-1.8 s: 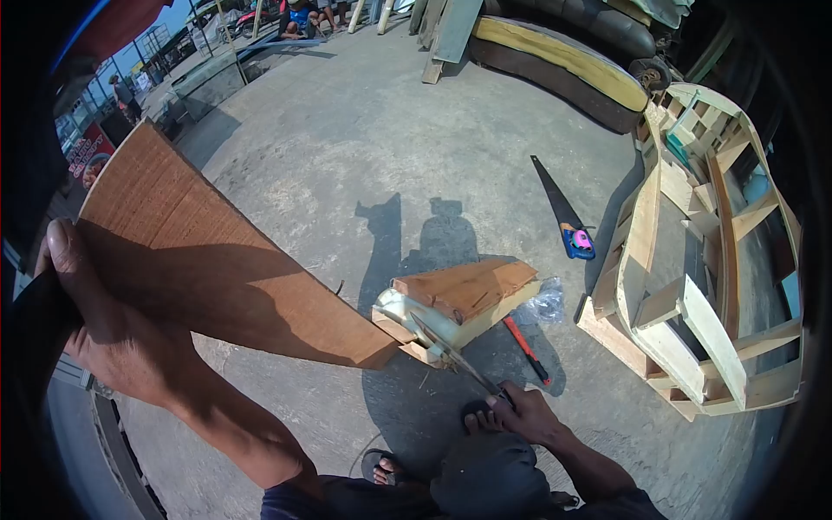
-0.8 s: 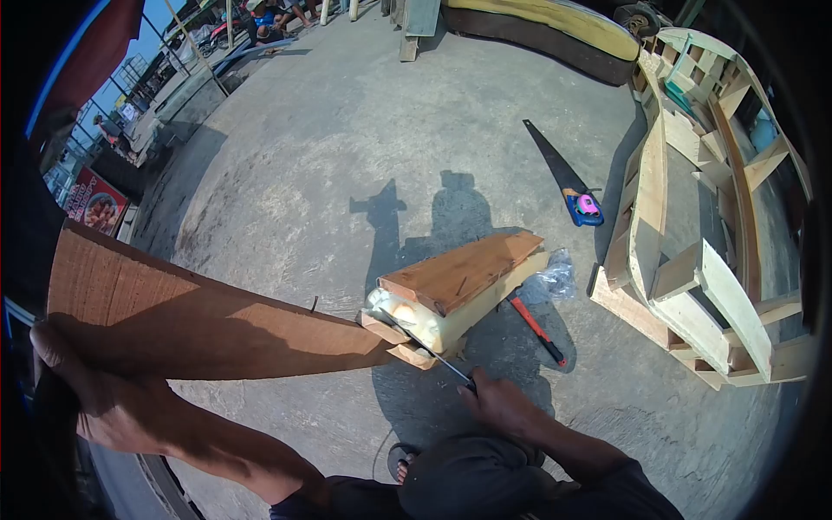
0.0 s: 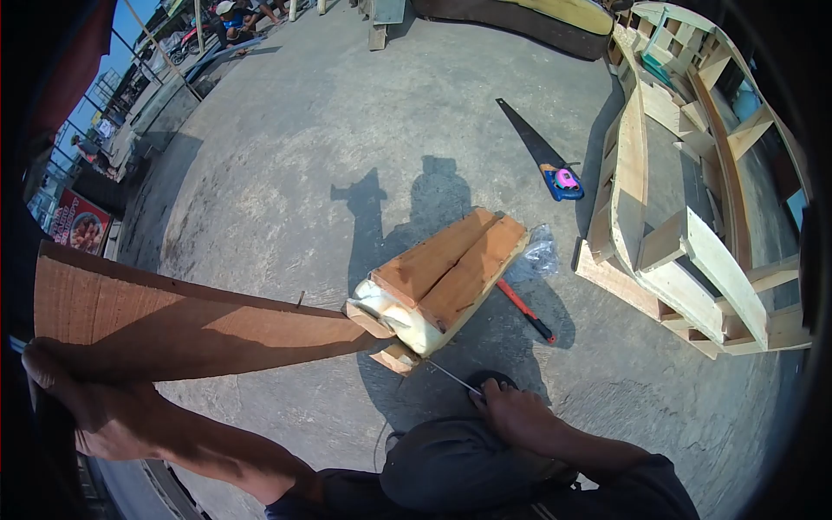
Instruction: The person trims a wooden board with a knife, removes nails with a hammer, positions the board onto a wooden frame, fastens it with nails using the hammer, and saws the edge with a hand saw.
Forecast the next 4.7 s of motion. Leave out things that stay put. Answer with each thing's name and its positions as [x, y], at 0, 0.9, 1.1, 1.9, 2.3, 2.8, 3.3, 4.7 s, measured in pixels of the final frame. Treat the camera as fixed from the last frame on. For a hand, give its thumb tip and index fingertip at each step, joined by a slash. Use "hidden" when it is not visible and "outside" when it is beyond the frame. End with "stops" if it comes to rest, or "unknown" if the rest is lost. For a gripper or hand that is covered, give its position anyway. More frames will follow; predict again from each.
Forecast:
long reddish-brown wooden board: [202, 330] [140, 328] [139, 336] [166, 331] [178, 327] [162, 319] [116, 400] [204, 329]
black-handled knife: [454, 378] [469, 390] [471, 384] [454, 375] [430, 351] [397, 329] hidden [425, 333]
black flat pry bar: hidden [70, 454] [76, 458] hidden hidden [77, 433] [72, 412] hidden
thick pale wooden block: [369, 321] [274, 355] [281, 364] [336, 340] [349, 329] [320, 348] [246, 491] [374, 327]
right hand: [481, 405]/[494, 391] [464, 391]/[485, 374] [466, 389]/[484, 366] [488, 402]/[496, 391] [445, 373]/[458, 367] [414, 353]/[431, 342] [415, 351]/[428, 349] [440, 338]/[449, 335]

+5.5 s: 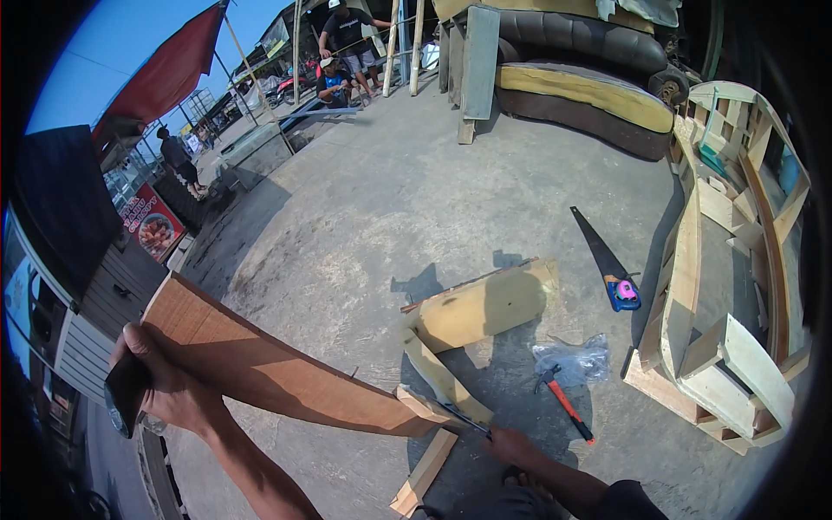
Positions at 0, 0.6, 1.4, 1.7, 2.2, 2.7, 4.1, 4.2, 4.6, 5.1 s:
long reddish-brown wooden board: [273, 370] [272, 389] [230, 409] [234, 405] [255, 414] [264, 406] [276, 386] [266, 387] [255, 388] [261, 383]
black-handled knife: [465, 420] [467, 412] [452, 372] [463, 354] [514, 280] [578, 338] stops
yellow foam padding with wood backing: [474, 312] [474, 312] [474, 312] [468, 312] [491, 312] [556, 305] [572, 332] stops
black flat pry bar: [126, 390] [145, 398] [146, 413] [128, 415] [106, 426] [105, 416] [165, 364] [163, 374] [160, 357] [154, 365]
short pale wooden slat: [425, 472] [425, 472] [425, 472] [425, 472] [425, 472] [425, 472] [425, 472] [406, 473] [401, 475] [451, 470]
thick pale wooden block: [424, 407] [411, 440] [354, 476] [371, 448] [409, 432] [418, 426] [402, 409] [393, 413] [373, 428] [378, 419]
left hand: [133, 326]/[143, 323] [128, 334]/[144, 334] [120, 355]/[132, 356] [114, 364]/[128, 365] [114, 381]/[125, 369] [124, 372]/[123, 362] [159, 330]/[136, 325] [155, 336]/[134, 330] [153, 331]/[132, 323] [165, 332]/[140, 321]
right hand: [481, 437]/[490, 431] [486, 426]/[496, 418] [454, 410]/[470, 391] [462, 395]/[479, 379] [539, 311]/[546, 300] [619, 350]/[628, 336] [437, 483]/[424, 474] [424, 482]/[411, 474] [428, 474]/[414, 462] [496, 473]/[492, 447]

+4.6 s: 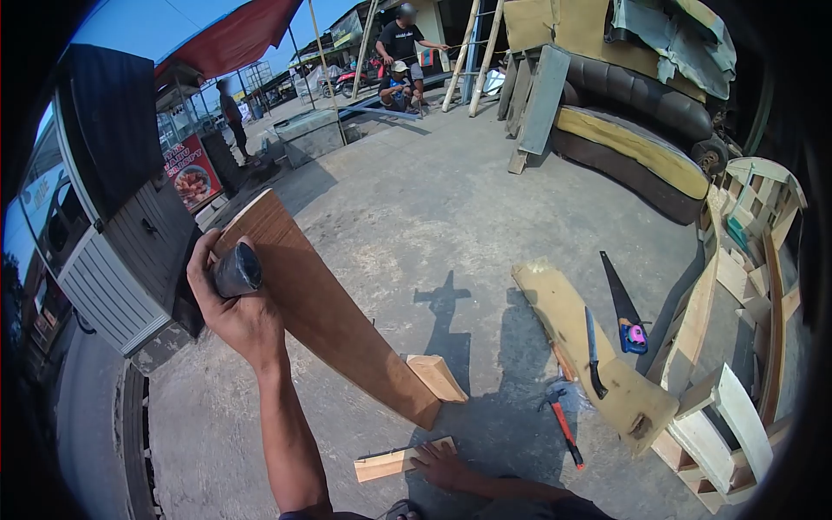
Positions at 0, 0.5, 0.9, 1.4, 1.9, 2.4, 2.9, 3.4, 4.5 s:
long reddish-brown wooden board: [331, 322] [336, 321] [348, 318] [383, 314] [405, 274] [378, 320] [395, 312] [415, 303] [417, 296]
claw hammer with orange handle: [564, 426] [564, 426] [564, 426] [564, 426] [564, 426] [564, 426] [564, 426] [564, 426] [554, 396]
black flat pry bar: [237, 270] [222, 275] [223, 284] [224, 313] [325, 307] [600, 324] [582, 366] [571, 390] [558, 406]
short pale wooden slat: [404, 459] [454, 462] [606, 385] [580, 416] stops
thick pale wooden block: [437, 378] [440, 373] [451, 373] [482, 406] [505, 407] [469, 436] [491, 403] [513, 364] [506, 375]
left hand: [242, 242]/[216, 230] [257, 246]/[225, 231] [260, 236]/[227, 221] [296, 245]/[254, 209] [344, 255]/[299, 217] [306, 226]/[315, 217] unknown
right hand: [423, 468]/[413, 453] [490, 477]/[491, 452] [589, 433]/[601, 416] [541, 422]/[543, 410] [354, 398]/[346, 310] [629, 360]/[630, 353] unknown

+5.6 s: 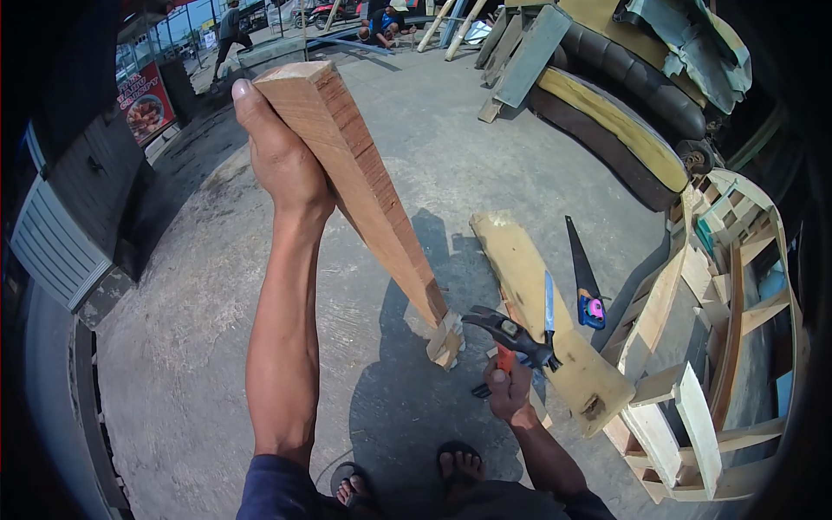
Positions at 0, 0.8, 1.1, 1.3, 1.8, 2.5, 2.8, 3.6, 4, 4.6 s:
long reddish-brown wooden board: [370, 201] [381, 201] [317, 288] [316, 301] [328, 328] [326, 342] [288, 297] [295, 279] [362, 312] [365, 314]
claw hammer with orange handle: [507, 351] [511, 348] [483, 409] [482, 421] [486, 411] [476, 421] [466, 427] [485, 345] [445, 373] [483, 346]
thick pale wooden block: [446, 341] [447, 351] [434, 357] [426, 363] [419, 374] [414, 386] [422, 349] [406, 355] [435, 375] [444, 379]
left hand: [236, 89]/[310, 92] [259, 74]/[345, 101] [189, 181]/[224, 202] [181, 217]/[202, 228] [153, 210]/[191, 262] [141, 212]/[174, 280] [108, 258]/[167, 233] [223, 96]/[226, 108] [307, 184]/[307, 185] [306, 200]/[305, 201]
right hand: [487, 368]/[491, 368] [511, 376]/[511, 382] [496, 426]/[485, 440] [495, 439]/[492, 448] [499, 429]/[495, 438] [487, 441]/[493, 441] [476, 447]/[483, 444] [497, 404]/[495, 391] [466, 401]/[467, 394] [525, 410]/[531, 404]

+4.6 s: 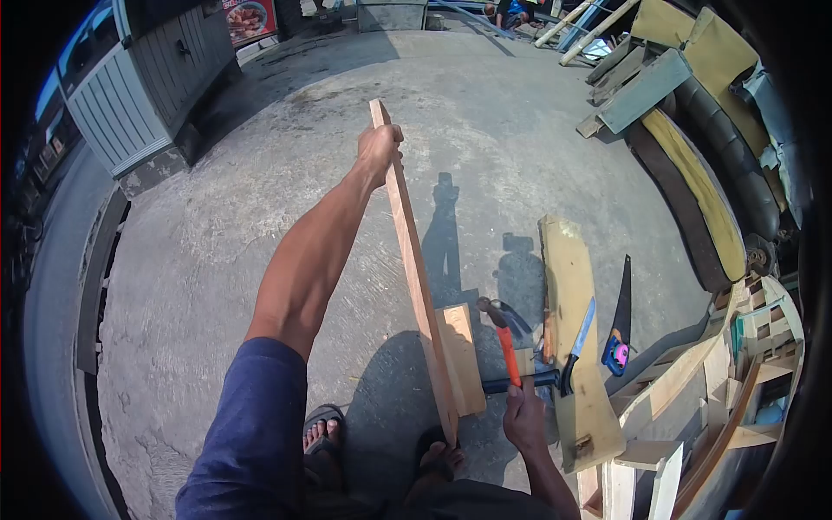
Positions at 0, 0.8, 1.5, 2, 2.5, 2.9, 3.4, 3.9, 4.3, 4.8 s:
long reddish-brown wooden board: [413, 266] [377, 242] [394, 257] [394, 257] [394, 257] [398, 267] [394, 259] stops
claw hammer with orange handle: [506, 344] [596, 359] stops
thick pale wooden block: [460, 360] [455, 366] [455, 366] [455, 366] [455, 366] [455, 366] [439, 365] [605, 240] [617, 310] [617, 310]
thin pale wood splinter: hidden [394, 380] [373, 382] [554, 304] [641, 250] [673, 226] stops
left hand: [401, 134]/[398, 135] [357, 76]/[346, 75] [387, 357]/[371, 345] unknown

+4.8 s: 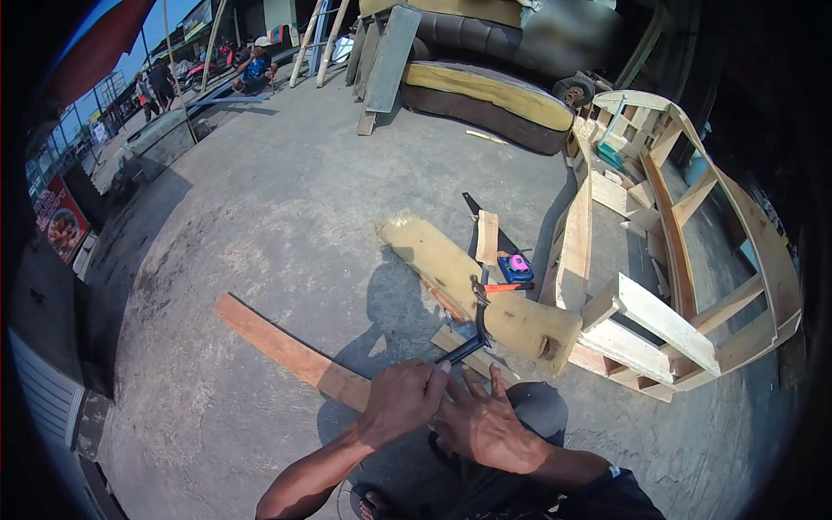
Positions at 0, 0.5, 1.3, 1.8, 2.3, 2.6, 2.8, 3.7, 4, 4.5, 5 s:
long reddish-brown wooden board: [293, 354] [293, 354] [293, 354] [298, 354] [304, 338] [345, 272] [443, 258] [735, 306] [739, 301] [742, 310] [736, 310]
left hand: [445, 367]/[432, 380] [269, 349]/[271, 349] [309, 401]/[306, 403] [321, 375]/[304, 389] [327, 340]/[331, 338] [349, 264]/[357, 270] [430, 259]/[442, 272] [744, 350]/[739, 347] [646, 295]/[642, 281] [612, 280]/[612, 273] [609, 281]/[612, 272]
right hand: [440, 423]/[431, 379] [524, 341]/[532, 310] [472, 433]/[466, 435] [495, 447]/[492, 448] [505, 466]/[510, 451] [590, 441]/[599, 420] [613, 412]/[639, 372] [778, 326]/[771, 321] [779, 329]/[772, 326] [781, 325]/[772, 325] [773, 327]/[760, 331]

